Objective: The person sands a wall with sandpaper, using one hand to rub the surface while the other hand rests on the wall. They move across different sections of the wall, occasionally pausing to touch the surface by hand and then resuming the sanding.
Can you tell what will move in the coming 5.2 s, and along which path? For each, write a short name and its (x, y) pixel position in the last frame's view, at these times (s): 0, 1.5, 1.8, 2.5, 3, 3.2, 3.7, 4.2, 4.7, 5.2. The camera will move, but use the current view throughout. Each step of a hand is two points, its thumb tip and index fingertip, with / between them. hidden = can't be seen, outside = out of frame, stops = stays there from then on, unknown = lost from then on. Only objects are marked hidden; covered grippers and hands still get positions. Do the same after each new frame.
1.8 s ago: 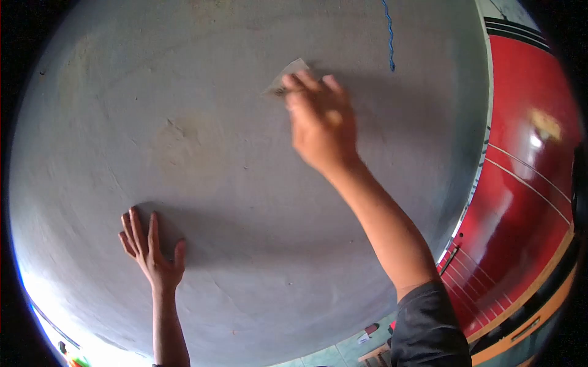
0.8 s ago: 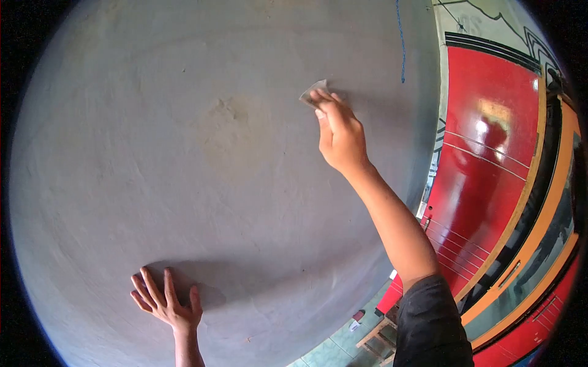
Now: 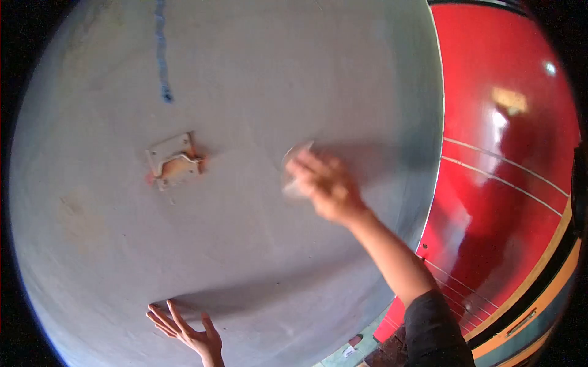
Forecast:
folded piece of brown sandpaper: (298, 170) (299, 263) (307, 251) (255, 277) (232, 293) (222, 301) (204, 315) (169, 309) (259, 291) (342, 241)
left hand: (199, 310)/(166, 301) (209, 308)/(178, 301) (215, 305)/(182, 300) (190, 315)/(162, 309) (148, 327)/(128, 321) (132, 330)/(115, 325) (131, 334)/(113, 329) (131, 333)/(114, 329) (145, 327)/(125, 321) (181, 309)/(156, 304)
right hand: (321, 163)/(312, 152) (308, 269)/(310, 259) (297, 263)/(300, 253) (258, 285)/(257, 278) (231, 302)/(231, 295) (216, 310)/(220, 300) (198, 322)/(201, 316) (172, 315)/(172, 310) (251, 298)/(257, 289) (333, 251)/(336, 244)

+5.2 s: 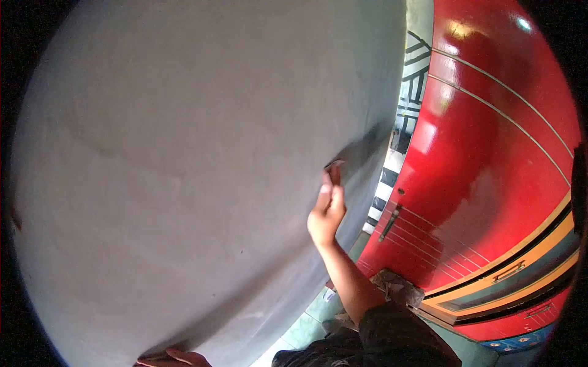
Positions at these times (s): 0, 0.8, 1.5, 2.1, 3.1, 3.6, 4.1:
folded piece of brown sandpaper: (334, 172) (363, 76) (347, 28) outside hidden hidden hidden
left hand: (167, 348)/(136, 358) (184, 330)/(147, 344) (189, 323)/(145, 333) (184, 324)/(142, 330) unknown
right hand: (327, 187)/(325, 177) (351, 91)/(351, 87) (344, 45)/(343, 50) outside unknown

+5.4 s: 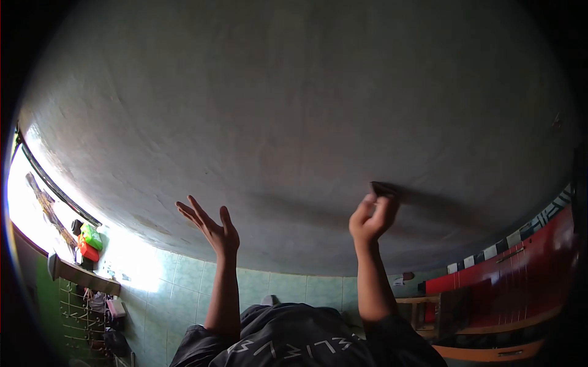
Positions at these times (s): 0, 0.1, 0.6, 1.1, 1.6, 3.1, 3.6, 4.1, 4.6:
folded piece of brown sandpaper: (382, 190) (395, 193) (310, 187) (337, 169) (228, 106) (282, 14) (332, 1) (263, 85) (381, 184)
left hand: (224, 206)/(188, 196) (207, 202)/(174, 192) (194, 193)/(164, 179) (195, 193)/(163, 179) (197, 195)/(164, 181) (192, 193)/(156, 179) (178, 186)/(137, 168) (179, 187)/(140, 166) (176, 182)/(139, 165)
right hand: (376, 197)/(378, 198) (377, 198)/(377, 199) (307, 190)/(311, 200) (313, 173)/(316, 185) (226, 118)/(224, 123) (257, 57)/(261, 67) (292, 64)/(294, 74) (267, 108)/(274, 106) (387, 194)/(385, 200)

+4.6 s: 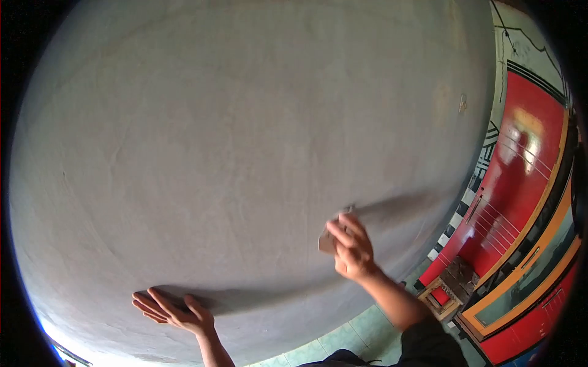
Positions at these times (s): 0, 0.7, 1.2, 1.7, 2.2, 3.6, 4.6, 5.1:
folded piece of brown sandpaper: (334, 232) (445, 139) (448, 75) (440, 50) (409, 57) (306, 83) (45, 237) (96, 312)
left hand: (185, 294)/(146, 288) (368, 223)/(351, 198) (400, 104)/(393, 55) (376, 116)/(382, 62) (306, 66)/(297, 2) (101, 236)/(85, 184) (48, 277)/(33, 253) (65, 296)/(45, 276)
right hand: (341, 236)/(341, 240) (445, 146)/(446, 148) (448, 91)/(449, 95) (442, 60)/(442, 61) (419, 58)/(418, 57) (305, 103)/(314, 111) (49, 246)/(54, 254) (98, 308)/(102, 310)

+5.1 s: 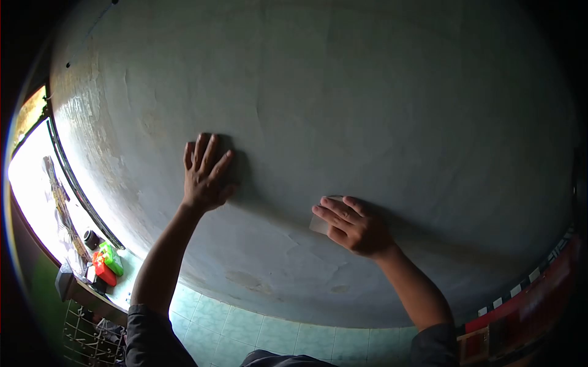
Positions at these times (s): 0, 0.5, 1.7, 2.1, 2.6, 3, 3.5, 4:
folded piece of brown sandpaper: (324, 218) (237, 172) (156, 112) (151, 135) (150, 123) (149, 125) (147, 132) (158, 98)
left hand: (237, 183)/(233, 150) (189, 185)/(191, 165) (158, 176)/(151, 158) stops
right hand: (339, 216)/(341, 219) (247, 172)/(257, 176) (151, 134)/(154, 138) (152, 139)/(153, 143) (150, 128)/(151, 131) (149, 134)/(151, 136) (149, 131)/(152, 135) (155, 121)/(155, 120)

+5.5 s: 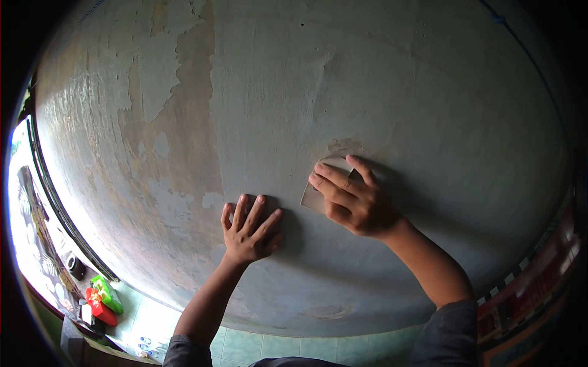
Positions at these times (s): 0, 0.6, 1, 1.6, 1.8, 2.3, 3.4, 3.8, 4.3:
folded piece of brown sandpaper: (325, 183) (330, 193) (392, 155) (403, 154) (356, 187) (361, 184) (348, 180) (310, 136) (345, 179)
left hand: (278, 231)/(278, 209) (279, 231)/(279, 209) (279, 232)/(279, 211) (276, 236)/(278, 215) (276, 237)/(278, 216) (330, 235)/(342, 208) (325, 184)/(344, 170) (309, 168)/(322, 147) (326, 182)/(343, 169)
right hand: (336, 194)/(340, 195) (340, 206)/(341, 206) (369, 189)/(371, 191) (379, 180)/(380, 181) (357, 202)/(359, 210) (363, 204)/(362, 195) (422, 239)/(431, 227) (420, 242)/(427, 231) (420, 242)/(427, 231)

